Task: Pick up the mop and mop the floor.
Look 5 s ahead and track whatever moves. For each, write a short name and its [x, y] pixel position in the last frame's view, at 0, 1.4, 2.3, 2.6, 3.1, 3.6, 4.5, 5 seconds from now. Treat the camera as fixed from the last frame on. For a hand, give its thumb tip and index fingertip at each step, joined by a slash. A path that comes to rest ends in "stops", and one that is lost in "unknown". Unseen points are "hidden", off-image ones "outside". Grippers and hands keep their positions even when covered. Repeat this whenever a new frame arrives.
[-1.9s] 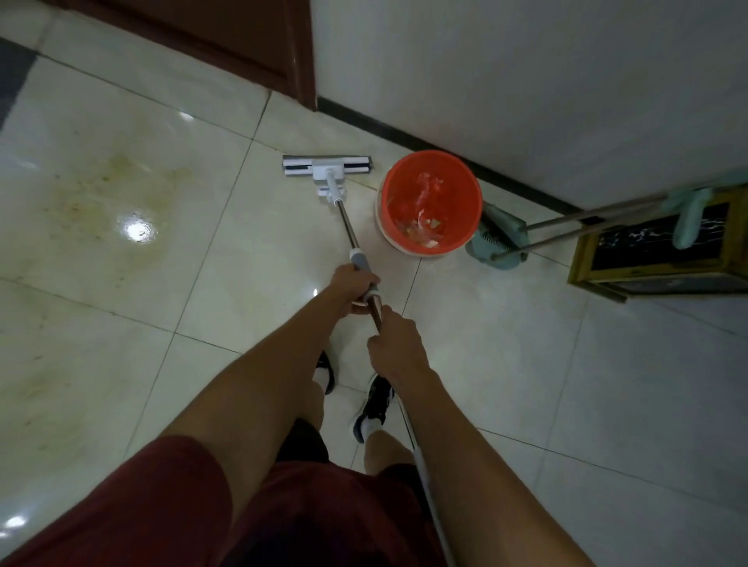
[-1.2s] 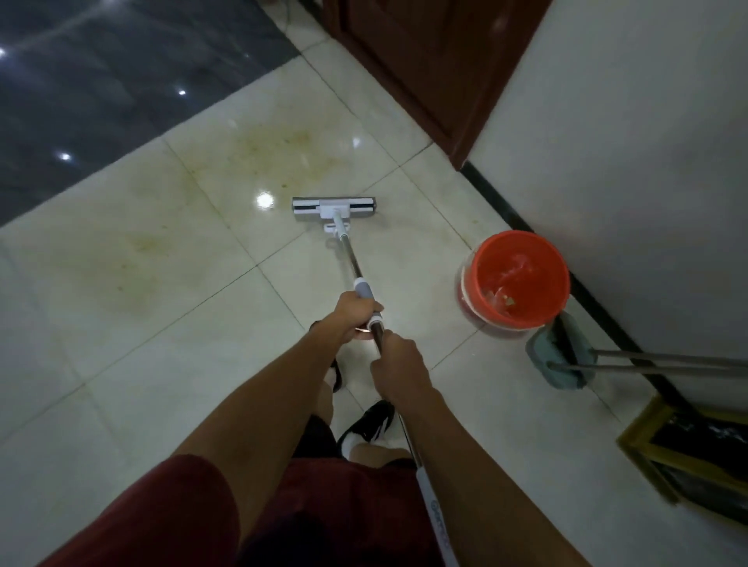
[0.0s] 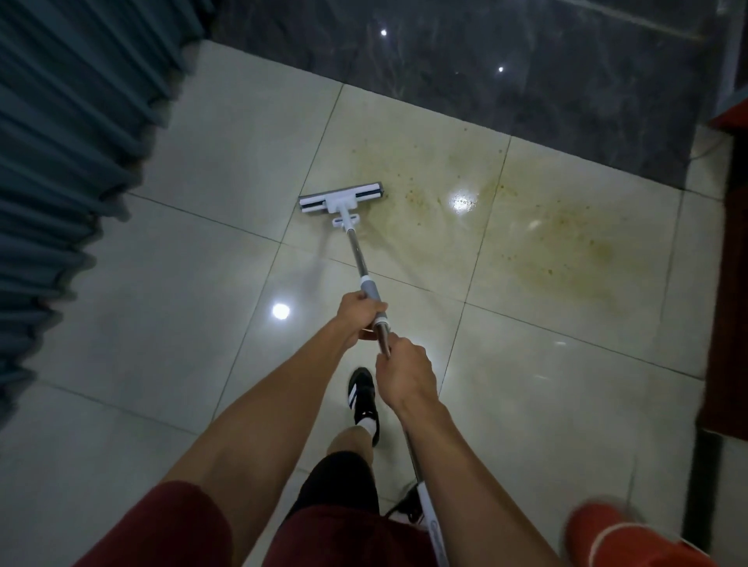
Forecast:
white sponge mop with metal handle: [369, 288] [365, 173] [330, 77] [343, 132] [360, 262] [369, 236] [391, 98] [384, 213]
left hand: [386, 307]/[379, 306] [380, 196]/[376, 199] [345, 102]/[343, 111] [358, 159]/[353, 165] [371, 287]/[367, 288] [380, 259]/[375, 263] [399, 124]/[393, 130] [390, 239]/[384, 243]
right hand: [388, 352]/[388, 348] [381, 224]/[379, 200] [337, 115]/[341, 103] [345, 177]/[351, 164] [351, 329]/[358, 307] [360, 291]/[366, 281] [383, 137]/[390, 132] [363, 266]/[373, 254]

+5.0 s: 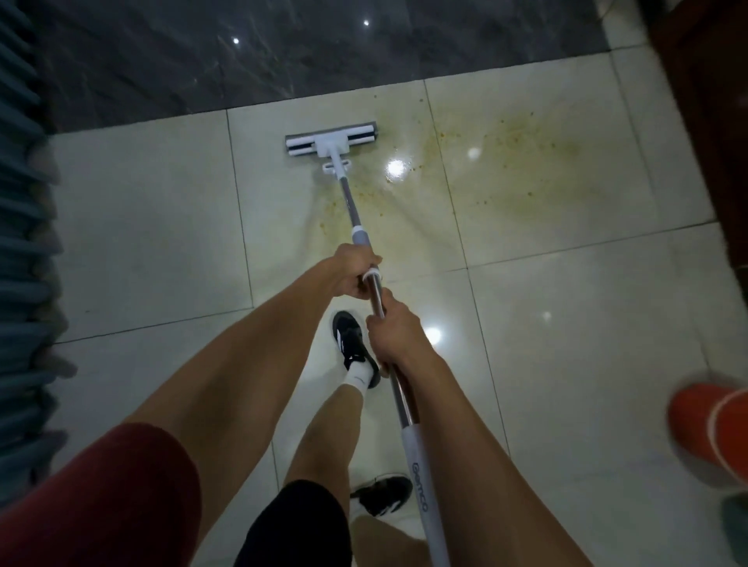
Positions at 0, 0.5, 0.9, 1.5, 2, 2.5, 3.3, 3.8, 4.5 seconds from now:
white sponge mop with metal handle: [360, 237] [415, 328] [409, 241] [396, 74] [401, 112] [428, 279] [446, 193] [467, 54] [461, 180]
left hand: [380, 261]/[376, 268] [429, 350]/[422, 353] [424, 268]/[415, 270] [409, 106]/[404, 111] [411, 143]/[405, 150] [437, 302]/[429, 308] [452, 226]/[444, 229] [468, 84]/[464, 95] [462, 214]/[451, 219]
right hand: [374, 315]/[375, 292] [429, 427]/[423, 400] [418, 320]/[417, 299] [401, 125]/[401, 116] [402, 164]/[402, 159] [423, 360]/[425, 340] [434, 255]/[444, 239] [456, 97]/[456, 95] [438, 238]/[446, 226]

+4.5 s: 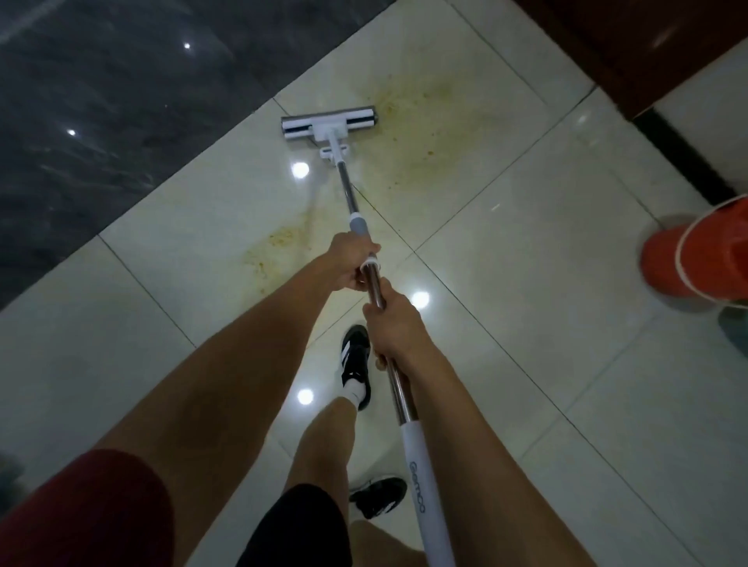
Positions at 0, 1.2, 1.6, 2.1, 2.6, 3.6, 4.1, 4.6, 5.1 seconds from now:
white sponge mop with metal handle: [359, 226] [424, 221] [418, 104] outside outside [501, 229] [512, 382] [523, 265] [550, 99]
left hand: [379, 250]/[373, 256] [440, 251]/[429, 253] [430, 138]/[420, 146] [467, 12]/[454, 24] outside/[498, 8] [502, 259]/[494, 266] [509, 401]/[501, 408] [523, 293]/[510, 294] [549, 138]/[532, 146]
right hand: [369, 304]/[370, 283] [426, 299]/[424, 285] [417, 162]/[415, 155] [466, 20]/[460, 20] [520, 2]/[509, 1] [501, 311]/[495, 290] [509, 489]/[508, 446] [522, 343]/[519, 326] [552, 150]/[545, 148]

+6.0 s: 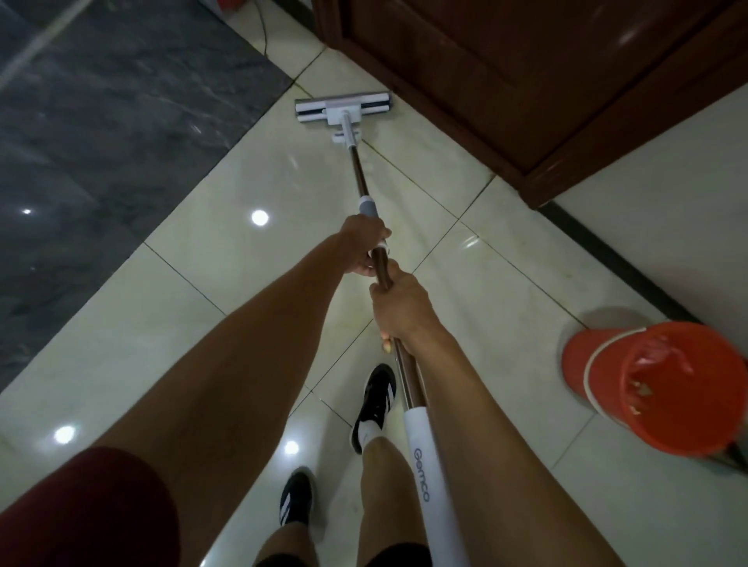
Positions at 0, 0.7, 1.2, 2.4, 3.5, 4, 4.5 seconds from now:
white sponge mop with metal handle: [368, 209] [327, 490] outside outside outside outside outside
left hand: [389, 234]/[386, 243] [349, 512]/[344, 508] outside outside outside outside outside
right hand: [376, 282]/[379, 265] outside outside outside outside outside outside

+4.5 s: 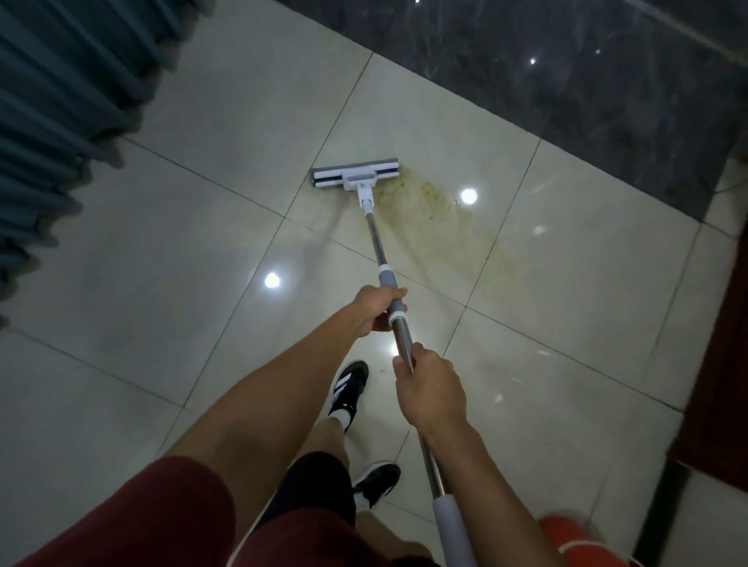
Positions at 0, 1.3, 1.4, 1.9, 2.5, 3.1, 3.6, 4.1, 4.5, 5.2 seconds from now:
white sponge mop with metal handle: [387, 278] [471, 439] [469, 425] [434, 261] [411, 215] [418, 400] outside [449, 559] [444, 425] [438, 282]
left hand: [406, 292]/[397, 300] [471, 444]/[466, 441] [470, 433]/[467, 433] [438, 285]/[433, 283] [413, 239]/[415, 242] [418, 411]/[418, 414] outside outside/[437, 564] [440, 440]/[436, 437] [436, 305]/[430, 305]
right hand: [400, 353]/[407, 360] [514, 557]/[501, 515] [509, 538]/[499, 500] [457, 336]/[452, 312] [424, 279]/[421, 260] [424, 484]/[422, 452] outside outside [435, 521]/[444, 483] [418, 343]/[415, 329]

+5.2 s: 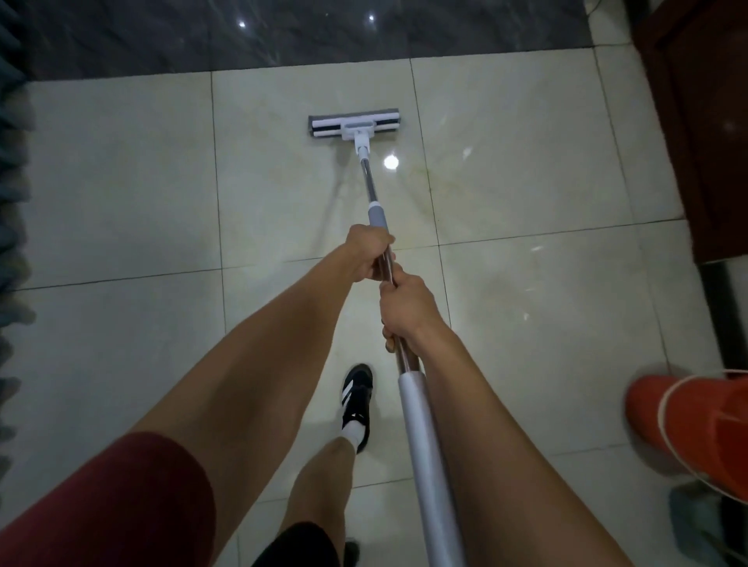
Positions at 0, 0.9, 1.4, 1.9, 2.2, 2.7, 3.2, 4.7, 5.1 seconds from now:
white sponge mop with metal handle: [376, 216] outside outside outside [299, 495] [383, 313] [435, 140] [230, 443] [348, 359]
left hand: [392, 243]/[388, 248] outside outside outside [295, 512]/[294, 517] [372, 343]/[373, 344] [426, 178]/[423, 182] [226, 461]/[224, 460] [334, 380]/[332, 378]
right hand: [391, 285]/[382, 275] outside outside outside outside [332, 393]/[345, 372] [394, 180]/[402, 174] [104, 525]/[148, 498] [261, 413]/[275, 399]

